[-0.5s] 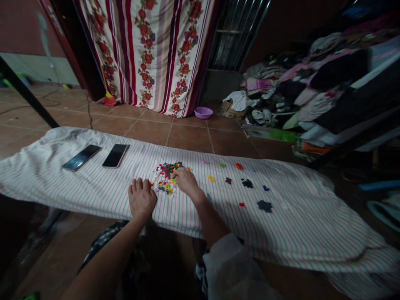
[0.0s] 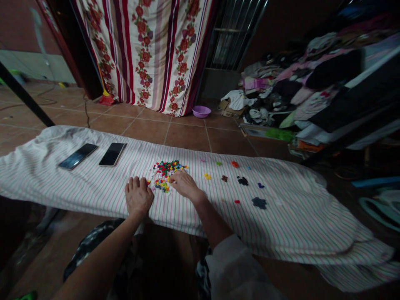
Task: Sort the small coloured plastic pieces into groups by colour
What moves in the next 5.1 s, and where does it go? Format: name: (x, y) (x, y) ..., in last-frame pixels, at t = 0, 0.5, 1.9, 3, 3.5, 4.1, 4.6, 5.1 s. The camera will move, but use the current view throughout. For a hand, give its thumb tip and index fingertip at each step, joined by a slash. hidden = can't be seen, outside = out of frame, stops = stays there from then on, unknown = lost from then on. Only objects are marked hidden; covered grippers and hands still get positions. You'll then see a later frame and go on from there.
small beige plastic piece: hidden (169, 178) (221, 198) (220, 196) (219, 196) (221, 197) stops
right hand: (172, 182)/(169, 184) (170, 184)/(169, 184) (224, 202)/(217, 201) (223, 200)/(217, 197) (223, 201)/(216, 196) (217, 189)/(212, 188) (178, 183)/(172, 181) (160, 178)/(154, 178)

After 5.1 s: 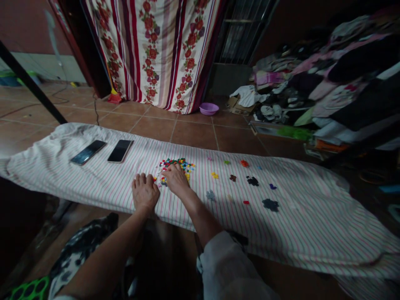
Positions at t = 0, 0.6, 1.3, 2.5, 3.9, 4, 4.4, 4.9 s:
small red plastic piece: hidden hidden (163, 168) (225, 186) (250, 190) (254, 190) (254, 192) (249, 195)
right hand: (166, 175)/(160, 176) (165, 174)/(163, 175) (165, 170)/(163, 171) (228, 188)/(220, 186) (253, 193)/(243, 189) (258, 194)/(248, 189) (258, 196)/(247, 193) (249, 206)/(246, 197)

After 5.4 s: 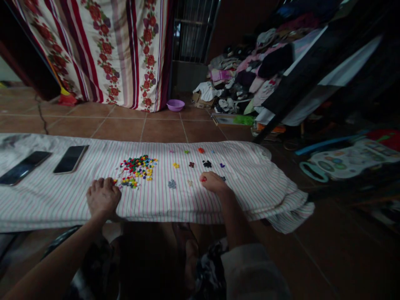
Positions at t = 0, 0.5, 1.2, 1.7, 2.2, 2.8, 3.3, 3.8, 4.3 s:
small red plastic piece: hidden hidden hidden (131, 167) (129, 167) (168, 161) (200, 174) (202, 180) (203, 179)
right hand: (206, 183)/(201, 182) (204, 176)/(201, 176) (133, 170)/(130, 170) (134, 168)/(130, 170) (131, 168)/(129, 168) (170, 164)/(165, 163) (204, 175)/(197, 176) (205, 185)/(199, 181) (206, 183)/(200, 180)

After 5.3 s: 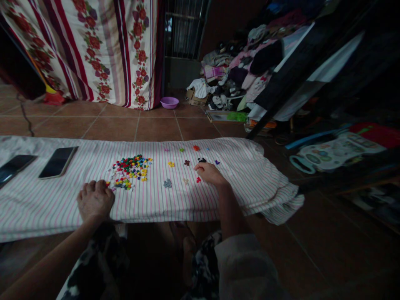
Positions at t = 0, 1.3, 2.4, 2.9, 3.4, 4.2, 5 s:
small red plastic piece: hidden hidden (127, 165) (149, 163) (194, 169) (199, 178) (197, 178)
right hand: (201, 170)/(194, 171) (133, 169)/(129, 169) (126, 167)/(124, 167) (151, 165)/(145, 165) (197, 171)/(191, 172) (202, 183)/(199, 180) (198, 181)/(197, 178)

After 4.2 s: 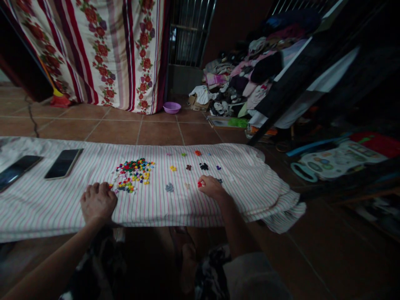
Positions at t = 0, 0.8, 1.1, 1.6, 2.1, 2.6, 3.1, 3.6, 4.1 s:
right hand: (203, 188)/(199, 185) (199, 186)/(198, 183) (198, 183)/(197, 183) (202, 182)/(199, 185) (202, 188)/(198, 185) (200, 174)/(199, 178) (139, 178)/(137, 180) (128, 178)/(125, 181) (133, 176)/(130, 176)

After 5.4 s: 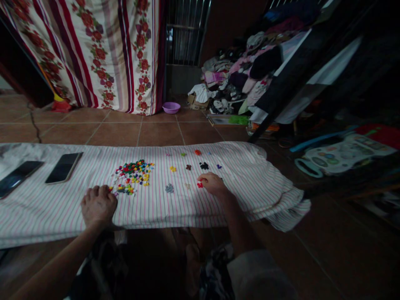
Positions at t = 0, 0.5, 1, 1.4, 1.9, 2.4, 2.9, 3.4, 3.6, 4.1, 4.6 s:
right hand: (205, 181)/(198, 181) (204, 187)/(197, 180) (203, 186)/(197, 186) (203, 187)/(197, 185) (189, 172)/(185, 172) (131, 178)/(130, 180) (132, 176)/(129, 179) (132, 176)/(128, 178) (132, 177)/(129, 179) (128, 179)/(124, 180) (137, 174)/(135, 175)

